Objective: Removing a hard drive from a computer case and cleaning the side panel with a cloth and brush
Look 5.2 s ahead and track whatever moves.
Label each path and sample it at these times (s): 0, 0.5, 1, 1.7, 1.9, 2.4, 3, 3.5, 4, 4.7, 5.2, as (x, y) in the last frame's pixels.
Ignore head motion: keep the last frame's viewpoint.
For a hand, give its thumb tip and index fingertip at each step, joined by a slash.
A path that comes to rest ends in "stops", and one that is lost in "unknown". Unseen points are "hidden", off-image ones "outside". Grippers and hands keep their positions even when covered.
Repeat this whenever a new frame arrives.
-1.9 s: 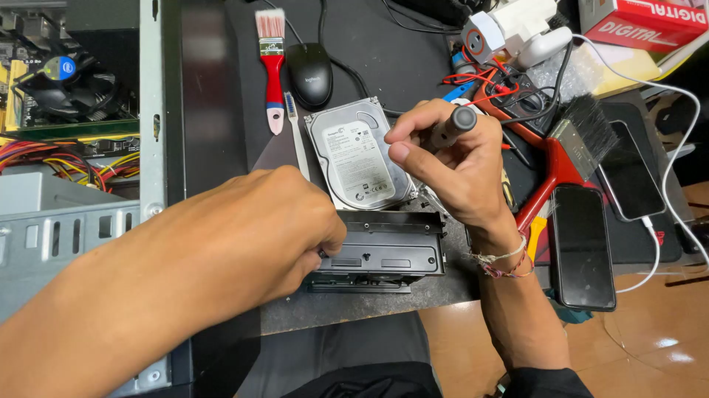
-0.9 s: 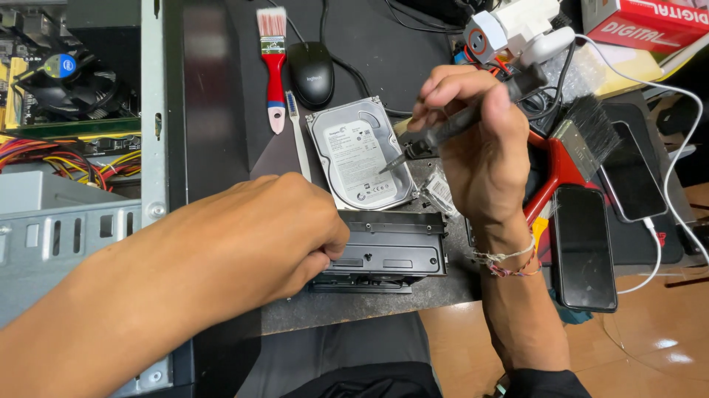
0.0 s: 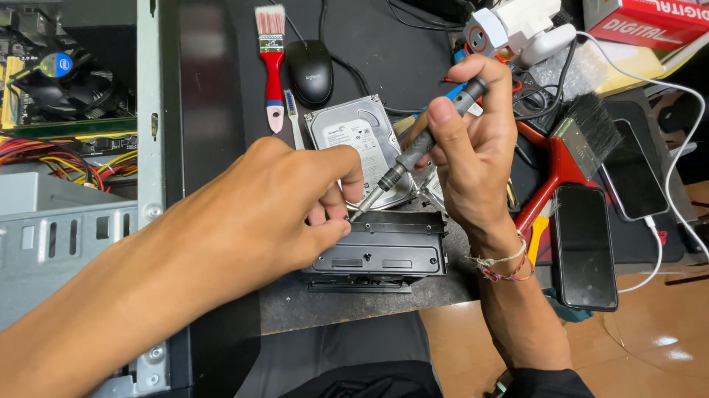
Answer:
grey precision screwdriver: (424, 144) (429, 141) (417, 143) (382, 167) (378, 170) (332, 190) (311, 188) (348, 189) (348, 184) (333, 187) (326, 185)
left hand: (342, 229)/(344, 209) (351, 231)/(346, 215) (344, 255)/(346, 207) (286, 272)/(306, 221) (289, 270)/(301, 223) (297, 288)/(295, 232) (312, 286)/(302, 246) (310, 290)/(290, 236) (312, 289)/(298, 237) (312, 287)/(308, 233) (312, 288)/(300, 237)
right hand: (437, 103)/(455, 82) (449, 101)/(464, 82) (431, 124)/(454, 47) (379, 185)/(431, 102) (372, 191)/(422, 110) (304, 240)/(342, 132) (262, 236)/(321, 187) (364, 219)/(333, 172) (308, 241)/(338, 186) (324, 223)/(304, 197) (332, 238)/(299, 170)

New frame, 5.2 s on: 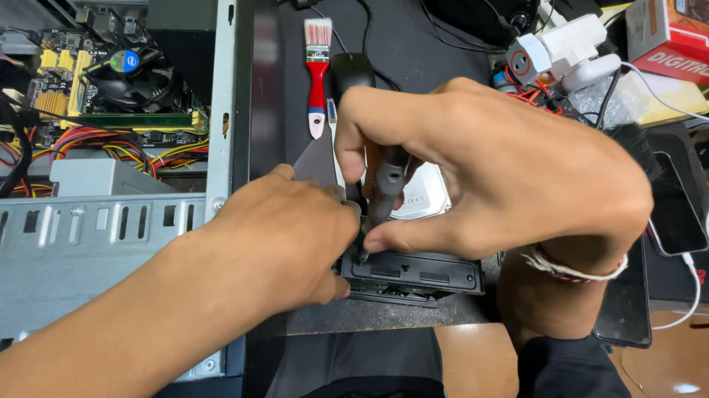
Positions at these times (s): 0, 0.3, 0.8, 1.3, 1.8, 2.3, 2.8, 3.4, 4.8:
grey precision screwdriver: (384, 193) (402, 192) (402, 186) (403, 181) (400, 188) (407, 184) (417, 179) (420, 182) (424, 175)
left hand: (343, 293)/(334, 241) (344, 294)/(331, 233) (346, 292)/(342, 233) (347, 291)/(329, 243) (347, 291)/(329, 243) (346, 292)/(328, 240) (350, 282)/(353, 241) (352, 281)/(340, 261) (350, 279)/(345, 253)
right hand: (383, 244)/(362, 177) (386, 232)/(373, 197) (378, 235)/(380, 205) (394, 221)/(378, 171) (379, 232)/(378, 178) (377, 222)/(383, 181) (384, 228)/(387, 175) (385, 233)/(417, 183) (359, 212)/(423, 179)

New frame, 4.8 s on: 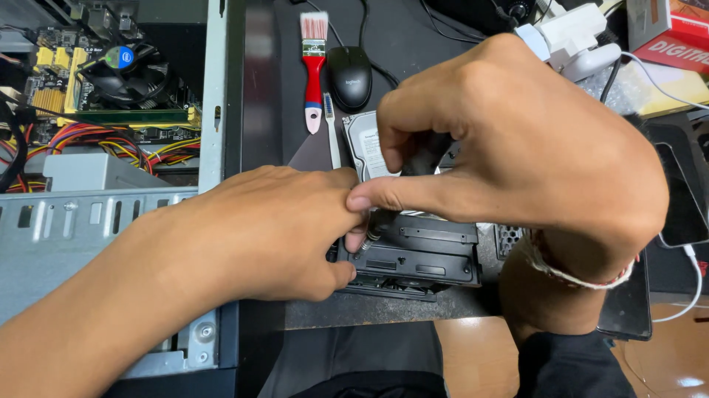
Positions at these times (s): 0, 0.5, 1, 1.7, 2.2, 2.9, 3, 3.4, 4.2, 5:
grey precision screwdriver: (419, 166) (421, 191) (415, 174) (399, 177) (404, 179) (407, 170) (405, 182) (407, 171) (412, 174) (612, 93)
left hand: (348, 272)/(343, 247) (344, 272)/(340, 253) (344, 270)/(334, 252) (343, 268)/(328, 254) (347, 271)/(334, 255) (349, 271)/(342, 248) (347, 269)/(335, 254) (349, 271)/(341, 252) (354, 273)/(360, 234) (461, 148)/(453, 152)
right hand: (354, 204)/(418, 170) (396, 217)/(386, 198) (372, 217)/(393, 177) (378, 209)/(359, 164) (370, 207)/(367, 178) (356, 214)/(366, 159) (381, 216)/(379, 172) (369, 216)/(387, 156) (379, 212)/(401, 173) (571, 120)/(590, 86)

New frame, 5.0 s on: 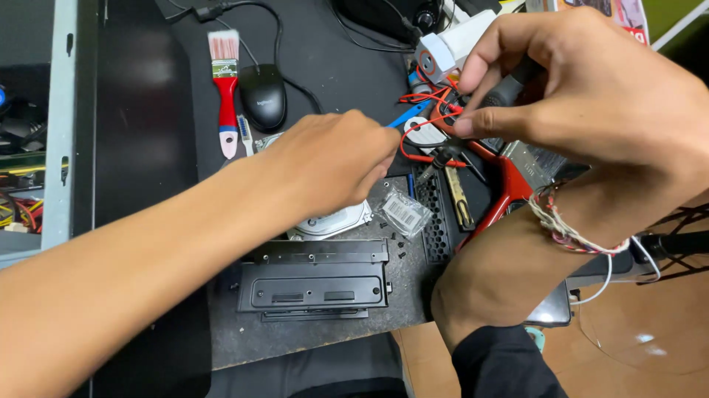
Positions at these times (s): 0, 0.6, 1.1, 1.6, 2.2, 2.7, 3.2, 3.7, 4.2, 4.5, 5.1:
grey precision screwdriver: (496, 102) (454, 85) (371, 41) (351, 73) (337, 104) stops
black drive caddy with hard drive: (315, 281) (315, 281) (315, 281) (313, 276) (333, 270) (327, 175) (362, 32) (357, 51) (360, 60) (361, 62) (353, 41)
left hand: (373, 163)/(366, 167) (369, 142)/(385, 127) (293, 228)/(277, 228) (262, 299)/(281, 246) (281, 290)/(273, 255) (288, 142)/(280, 131) (343, 10)/outside (329, 21)/outside (328, 23)/outside (336, 24)/outside (291, 53)/(270, 35)
right hand: (453, 133)/(466, 99) (436, 102)/(434, 88) (370, 47)/(358, 36) (359, 86)/(345, 72) (341, 84)/(335, 81) (405, 52)/(333, 88) (386, 52)/outside (373, 56)/(382, 10) (364, 47)/(383, 3) (368, 30)/(373, 1) outside

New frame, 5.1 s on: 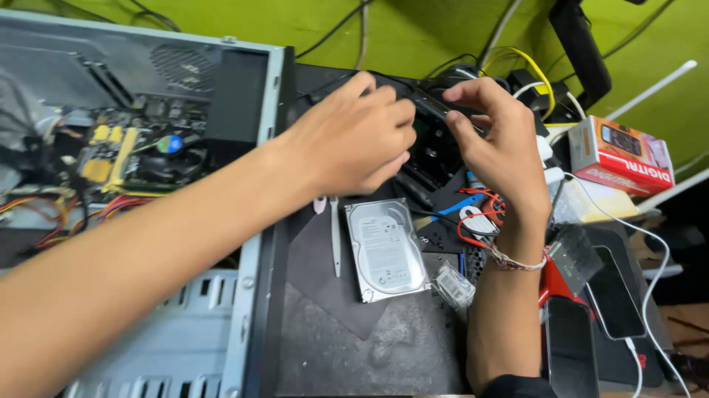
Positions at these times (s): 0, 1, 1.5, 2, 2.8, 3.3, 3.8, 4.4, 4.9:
left hand: (404, 158)/(392, 144) outside outside outside outside/(449, 388) outside/(453, 392) outside/(455, 396) outside outside
right hand: (454, 115)/(447, 100) outside outside outside outside/(490, 395) outside outside outside outside

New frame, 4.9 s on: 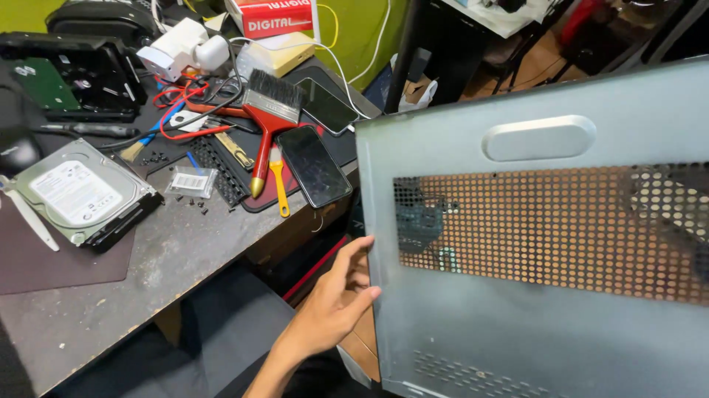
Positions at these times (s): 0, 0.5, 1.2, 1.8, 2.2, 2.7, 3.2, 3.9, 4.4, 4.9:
vented metal side panel: (548, 260) (361, 211) (148, 364) (119, 383) outside (105, 394) outside outside (98, 393) (98, 391)
left hand: (377, 288)/(374, 239) (166, 323)/(134, 274) outside outside outside outside outside outside outside outside
right hand: (616, 288)/(606, 275) (498, 261)/(485, 256) (296, 294)/(305, 298) (269, 240)/(263, 212) (238, 224)/(236, 217) (244, 221)/(244, 215) (237, 221)/(236, 215) (242, 219)/(241, 210) stops

